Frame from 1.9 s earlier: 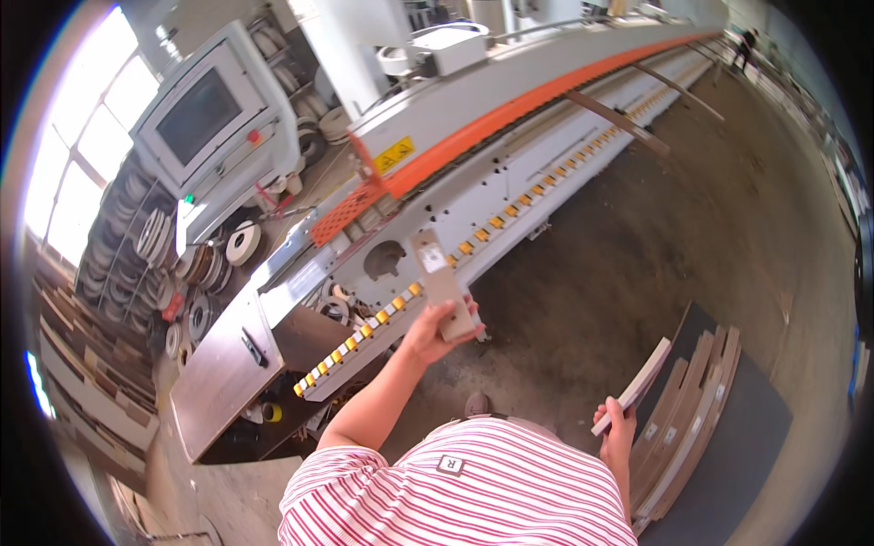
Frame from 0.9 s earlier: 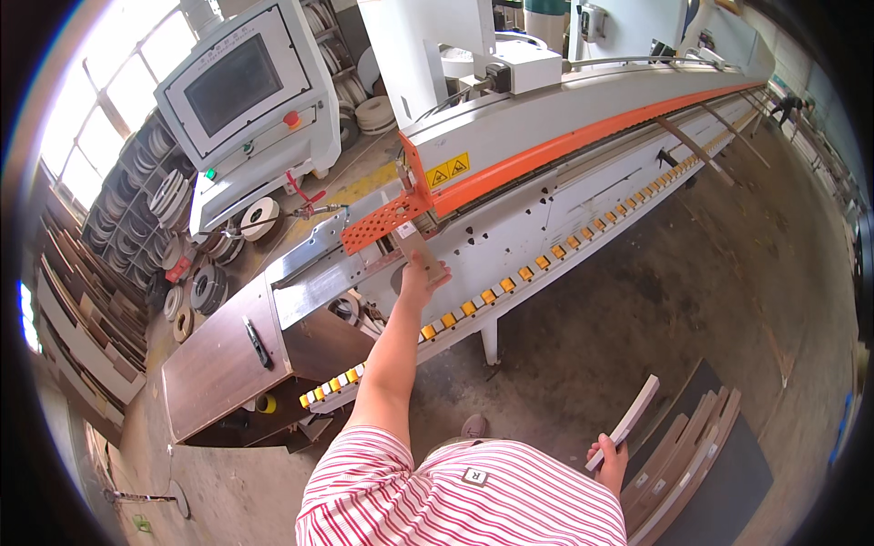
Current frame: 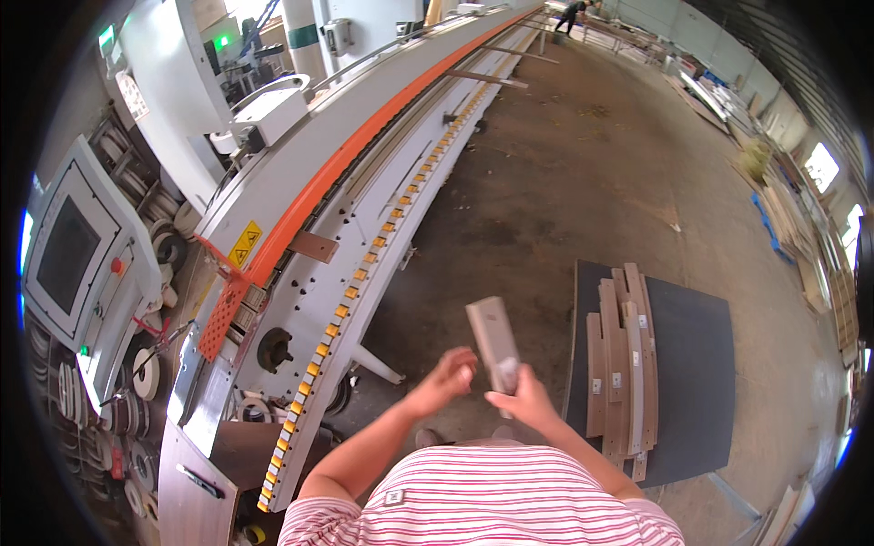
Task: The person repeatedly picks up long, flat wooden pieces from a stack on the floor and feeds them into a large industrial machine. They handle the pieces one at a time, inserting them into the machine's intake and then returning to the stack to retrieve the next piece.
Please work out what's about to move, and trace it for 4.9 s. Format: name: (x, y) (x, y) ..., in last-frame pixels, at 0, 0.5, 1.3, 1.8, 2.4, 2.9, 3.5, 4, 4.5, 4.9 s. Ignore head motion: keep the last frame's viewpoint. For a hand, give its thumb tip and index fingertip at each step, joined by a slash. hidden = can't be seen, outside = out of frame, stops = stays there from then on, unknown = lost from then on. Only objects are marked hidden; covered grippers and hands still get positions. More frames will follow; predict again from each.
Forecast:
short wooden board with label: (494, 347) (278, 340) (251, 321) (284, 281) hidden hidden hidden (388, 109) stops
wooden slat with many drilled holes: hidden hidden hidden hidden hidden hidden (589, 362) (490, 392) (286, 393) (275, 366)
wooden slat with central label: (595, 374) (595, 374) (595, 374) (595, 374) (595, 374) (595, 350) (601, 356) (513, 329) (505, 318) (504, 318)
left hand: (465, 369)/(468, 352) (305, 345)/(308, 336) (255, 320)/(269, 317) (279, 277)/(288, 273) (392, 436)/(394, 420) (407, 423)/(403, 423) (520, 386)/(514, 385) (404, 307)/(422, 304) (267, 335)/(286, 327) (258, 326)/(277, 320)
right hand: (489, 397)/(511, 377) (480, 393)/(482, 380) (492, 395)/(491, 394) (519, 417)/(521, 417) (568, 433)/(580, 442) (559, 413)/(579, 410) (586, 432)/(565, 430) (554, 437)/(544, 414) (529, 418)/(531, 403) (525, 414)/(528, 403)

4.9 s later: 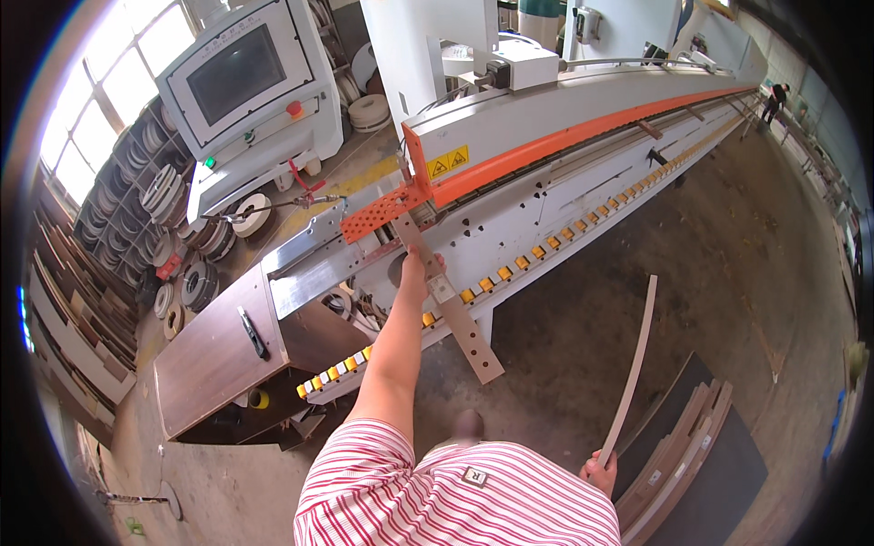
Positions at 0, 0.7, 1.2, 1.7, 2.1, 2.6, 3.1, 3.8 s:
wooden slat with many drilled holes: (447, 298) (498, 260) (593, 228) stops
wooden slat with central label: (635, 373) (640, 364) (631, 377) (471, 317) (454, 297) (455, 297) (503, 283) (693, 155)
left hand: (409, 246)/(429, 251) (441, 222)/(462, 234) (518, 248)/(521, 254) (450, 286)/(463, 293) (427, 252)/(437, 261) (420, 243)/(436, 251) (471, 219)/(486, 228) (477, 423)/(488, 411)
right hand: (590, 463)/(597, 456) (601, 458)/(612, 448) (625, 487)/(608, 473) (518, 422)/(541, 395) (489, 383)/(512, 366) (492, 374)/(514, 356) (539, 343)/(559, 325) (568, 498)/(574, 502)

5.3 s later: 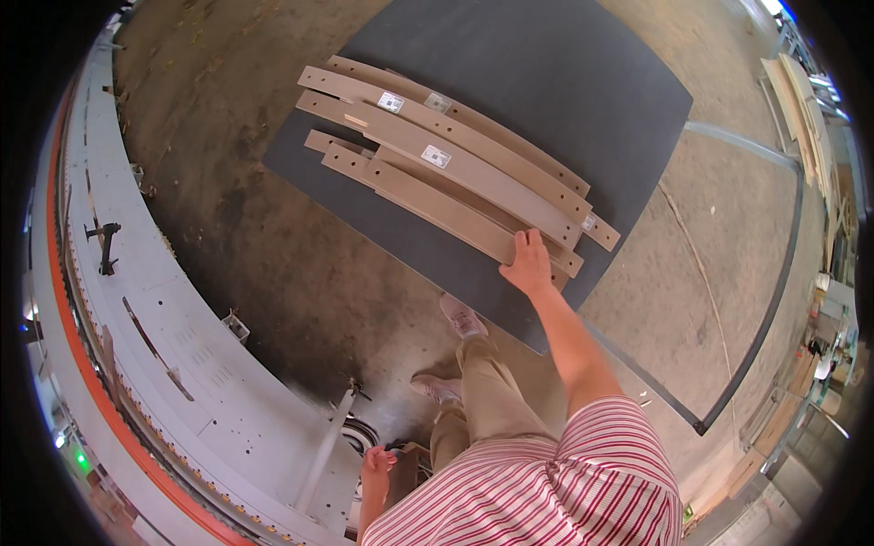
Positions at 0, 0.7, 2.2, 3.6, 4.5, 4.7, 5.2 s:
wooden slat with end label: (451, 214) (452, 191) (313, 537) (248, 462) (71, 313) stops
left hand: (382, 452)/(383, 448) (389, 447)/(393, 444) (294, 544)/(286, 531) (235, 499)/(236, 497) (375, 461)/(377, 456) (385, 454)/(388, 448) (390, 461)/(392, 457)
right hand: (508, 265)/(520, 237) (525, 227)/(527, 191) (339, 533)/(338, 518) (323, 421)/(327, 404) (534, 290)/(574, 252) (529, 278)/(562, 244) (491, 274)/(513, 220)

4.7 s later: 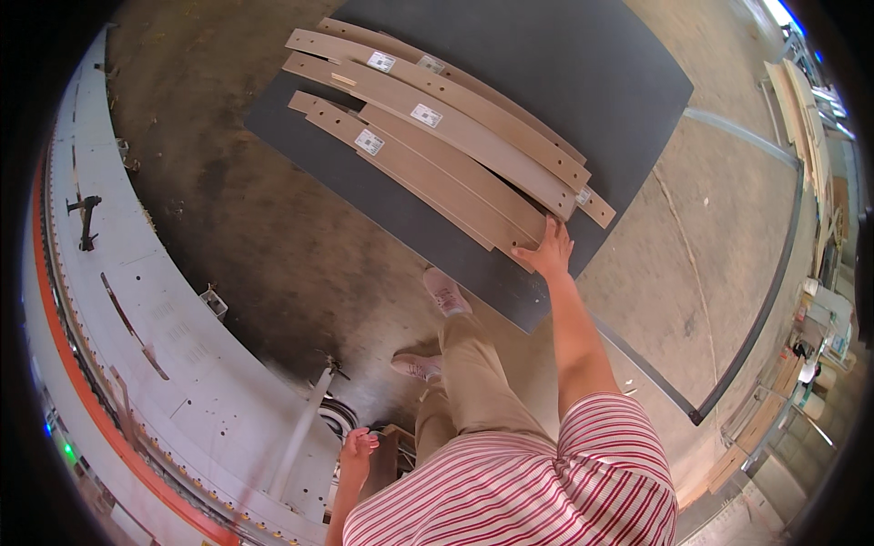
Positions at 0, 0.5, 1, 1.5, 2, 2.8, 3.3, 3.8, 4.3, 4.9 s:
long wooden slat with label: hidden hidden (450, 206) (452, 253) (318, 441) (290, 514) (287, 541) (287, 536) outside (260, 530)
long wooden slat with end label: (462, 169) (447, 172) (427, 176) (456, 206) (336, 357) (229, 482) (260, 544) (260, 519) (256, 536) (227, 520)
long wooden slat with two end holes: hidden hidden (445, 224) (330, 304) stops
left hand: (363, 438)/(366, 431) (368, 444)/(371, 440) (374, 426)/(378, 423) (403, 339)/(409, 334) (295, 395)/(324, 356) (261, 533)/(268, 516) (252, 514)/(261, 503) (263, 521)/(264, 509) (266, 532)/(261, 517) (245, 518)/(241, 501)
right hand: (518, 251)/(554, 216) (478, 245)/(503, 188) (485, 259)/(496, 209) (489, 273)/(497, 235) (473, 435)/(442, 381) (363, 515)/(343, 485) outside/(319, 536) (319, 540)/(306, 509) outside/(300, 537) (272, 540)/(268, 522)

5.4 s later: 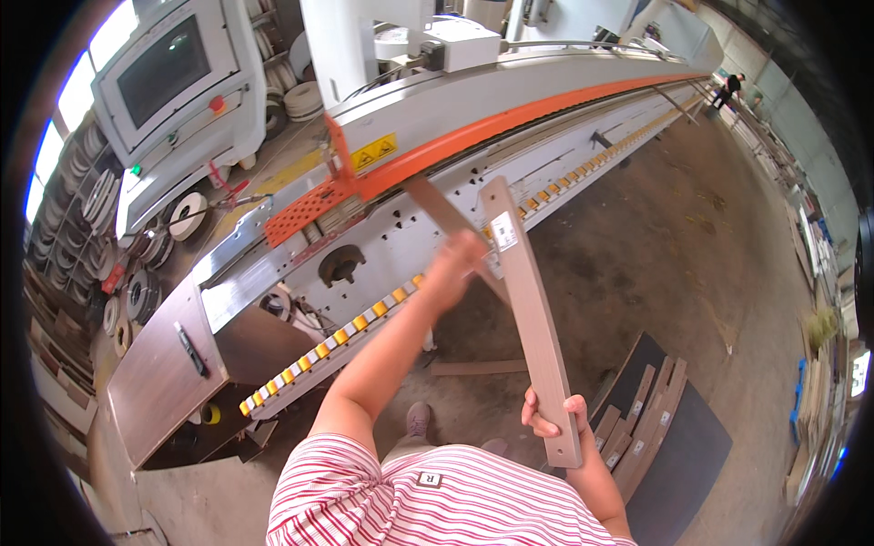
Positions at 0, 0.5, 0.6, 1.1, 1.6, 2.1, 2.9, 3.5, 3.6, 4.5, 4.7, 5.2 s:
long wooden slat with end label: (534, 321) (399, 317) (393, 315) (385, 297) (404, 286) (433, 265) hidden hidden hidden (666, 124) stops
long wooden slat with two end holes: (492, 367) (492, 367) (492, 367) (492, 367) (492, 367) (492, 367) (492, 367) (495, 383) (498, 384) (559, 362) (520, 356) (456, 309)
left hand: (468, 239)/(476, 242) (366, 252)/(369, 256) (356, 243)/(361, 247) (344, 236)/(360, 241) (356, 227)/(376, 232) (397, 217)/(398, 229) (277, 210)/(268, 197) (323, 228)/(311, 212) (331, 235)/(315, 217) (508, 376)/(494, 322) (521, 345)/(506, 316) (382, 221)/(414, 223)
right hand: (575, 402)/(533, 402) (454, 393)/(454, 393) (437, 381)/(438, 383) (431, 353)/(433, 361) (448, 340)/(450, 348) (526, 328)/(509, 338) (490, 393)/(494, 383) (479, 391)/(477, 388) (474, 396)/(473, 392) (588, 389)/(592, 380) (541, 394)/(545, 366) (544, 420)/(550, 399)

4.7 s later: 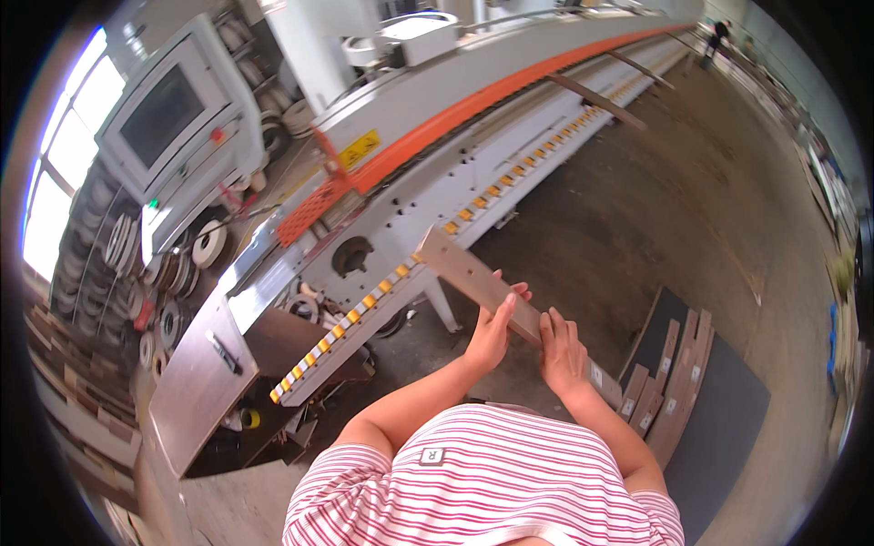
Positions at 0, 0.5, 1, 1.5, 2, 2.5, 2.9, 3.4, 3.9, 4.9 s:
long wooden slat with two end holes: (516, 311) (444, 272) (532, 252) (693, 315) (447, 320) (415, 301) (416, 296) (460, 274) (498, 243) (498, 243)
left hand: (511, 298)/(499, 275) (363, 204)/(394, 202) (362, 207)/(387, 188) (547, 346)/(553, 303) (400, 260)/(409, 262) (358, 235)/(371, 235) (352, 232)/(372, 235) (387, 203)/(406, 209) (446, 286)/(443, 276) (479, 408)/(476, 407)
right hand: (547, 349)/(543, 319) (551, 374)/(557, 354) (701, 394)/(671, 305) (656, 335)/(649, 312) (525, 392)/(535, 400) (482, 363)/(498, 370) (485, 354)/(501, 360) (522, 323)/(534, 329) (571, 409)/(578, 407) (594, 450)/(614, 450)

